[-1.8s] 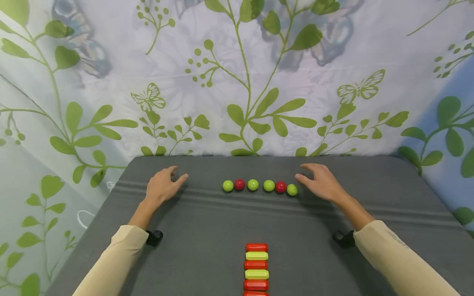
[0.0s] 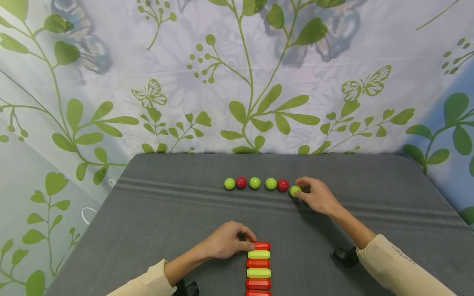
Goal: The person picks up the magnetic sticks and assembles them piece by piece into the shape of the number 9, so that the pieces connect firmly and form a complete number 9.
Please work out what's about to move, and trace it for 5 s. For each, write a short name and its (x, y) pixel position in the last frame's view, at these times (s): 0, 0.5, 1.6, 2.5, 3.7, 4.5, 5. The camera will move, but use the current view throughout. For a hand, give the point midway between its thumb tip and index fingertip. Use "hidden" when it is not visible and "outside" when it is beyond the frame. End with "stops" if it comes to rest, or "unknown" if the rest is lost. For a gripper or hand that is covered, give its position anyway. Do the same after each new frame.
green magnetic ball: (295, 192) (295, 192) (295, 197) (275, 217) stops
red magnetic stick: (259, 246) (258, 246) (258, 245) (255, 241) (257, 218) stops
left hand: (259, 247) (259, 247) (259, 245) (256, 242) (259, 218) stops
right hand: (299, 189) (299, 191) (298, 197) (277, 218) stops

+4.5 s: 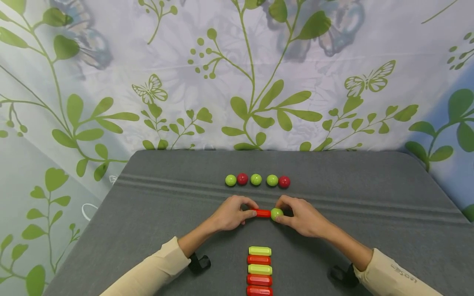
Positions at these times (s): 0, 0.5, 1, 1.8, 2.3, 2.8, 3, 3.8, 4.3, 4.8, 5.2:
green magnetic ball: (230, 180) (230, 180) (230, 180) (231, 180) (230, 181) (230, 181) (229, 181) (238, 200) (245, 208) stops
left hand: (261, 213) (259, 213) (245, 194) (235, 179) (235, 180) (234, 181) (233, 180) (242, 199) (249, 208) stops

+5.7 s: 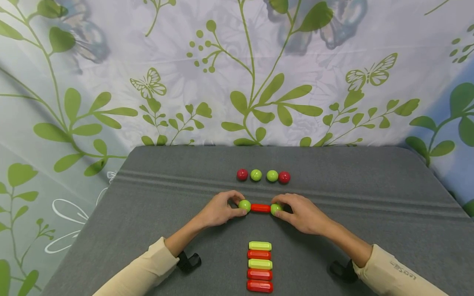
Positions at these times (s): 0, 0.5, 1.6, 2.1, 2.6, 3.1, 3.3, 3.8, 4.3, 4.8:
yellow-green magnetic stick: (260, 246) (260, 246) (252, 238) (244, 232) (240, 227) (240, 226) (240, 224) stops
left hand: (249, 207) (252, 212) (254, 236) (250, 235) (248, 226) (246, 222) (246, 221) (246, 217) stops

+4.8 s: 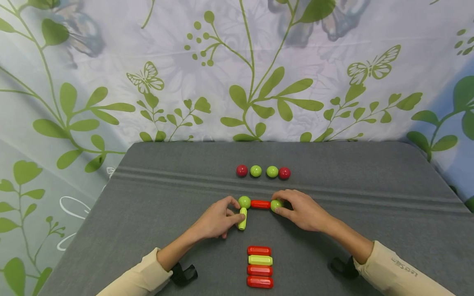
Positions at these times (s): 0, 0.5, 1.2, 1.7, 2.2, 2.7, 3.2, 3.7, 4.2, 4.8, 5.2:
red magnetic ball: (242, 170) (242, 170) (242, 170) (242, 170) (242, 170) (241, 172) (240, 175) (234, 189) (239, 215) (240, 233) (239, 235)
left hand: (246, 214) (245, 215) (237, 187) (238, 171) (248, 170) (246, 171) (243, 174) (238, 190) (245, 215) (244, 236) (242, 237)

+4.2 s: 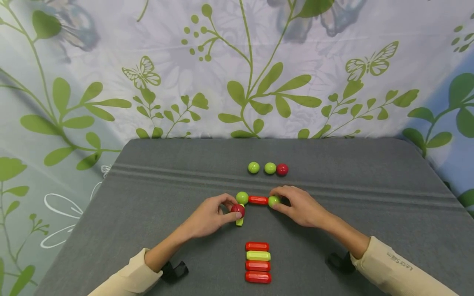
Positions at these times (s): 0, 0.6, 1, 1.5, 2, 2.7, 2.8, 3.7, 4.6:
red magnetic ball: (238, 211) (239, 230) stops
left hand: (243, 212) (243, 232) stops
right hand: (275, 202) (274, 202) (274, 202) (274, 201) (274, 201) (275, 202) (275, 202) (276, 205) (271, 226)

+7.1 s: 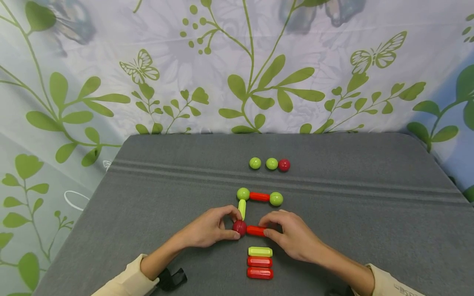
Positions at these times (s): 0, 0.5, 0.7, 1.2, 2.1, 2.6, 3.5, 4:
right hand: (265, 231) (265, 231) (264, 231) (264, 231) (280, 200) (288, 170) (286, 165) (287, 166)

